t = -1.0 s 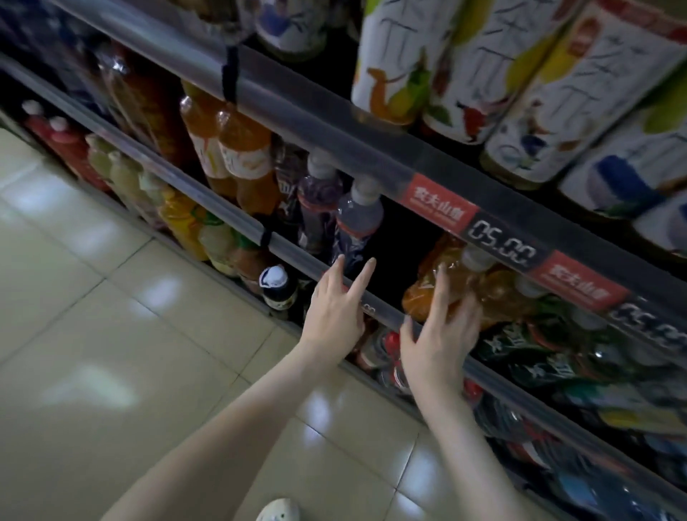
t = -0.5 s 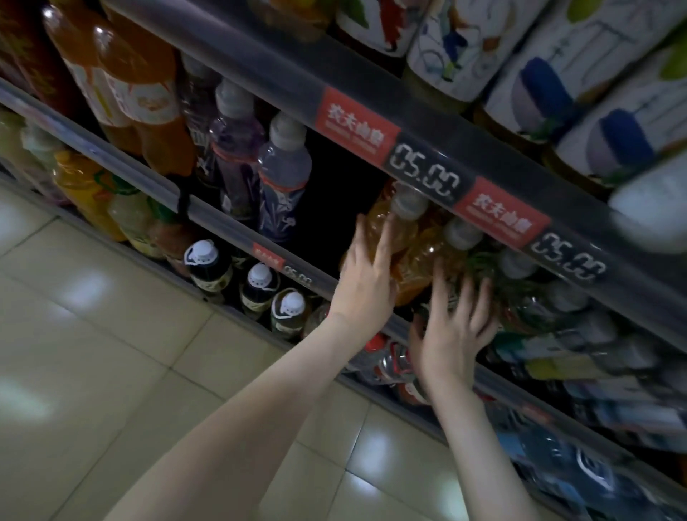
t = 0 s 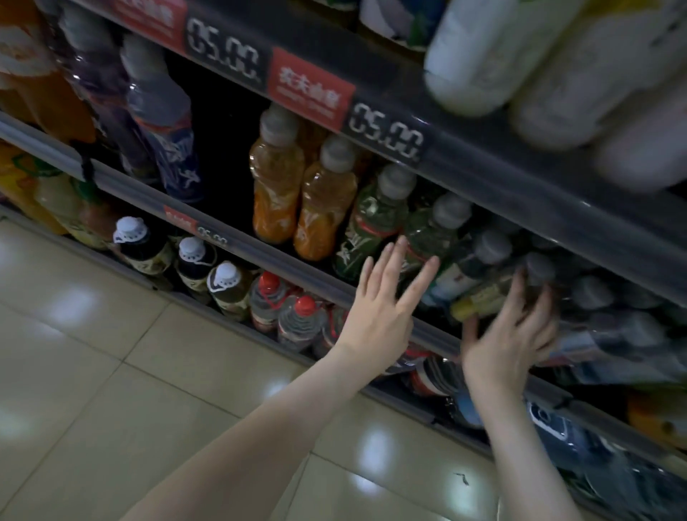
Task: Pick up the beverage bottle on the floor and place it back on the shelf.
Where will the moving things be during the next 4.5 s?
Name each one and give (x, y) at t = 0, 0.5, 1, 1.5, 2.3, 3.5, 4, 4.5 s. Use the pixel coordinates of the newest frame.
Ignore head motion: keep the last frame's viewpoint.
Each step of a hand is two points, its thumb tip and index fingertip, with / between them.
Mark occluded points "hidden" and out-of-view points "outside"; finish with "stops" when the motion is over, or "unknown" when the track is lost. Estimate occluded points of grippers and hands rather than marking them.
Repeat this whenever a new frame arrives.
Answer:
small clear bottle with yellow and white label: (497, 292) (530, 346) (514, 305) (493, 295) (493, 295) (493, 295) (493, 295) hidden
left hand: (399, 303)/(429, 255) (452, 294)/(489, 244) (458, 296)/(486, 246) (564, 337)/(587, 292) (660, 475)/outside outside outside outside
right hand: (472, 318)/(521, 269) (489, 344)/(545, 320) (501, 312)/(549, 275) (591, 338)/(621, 296) outside outside outside outside

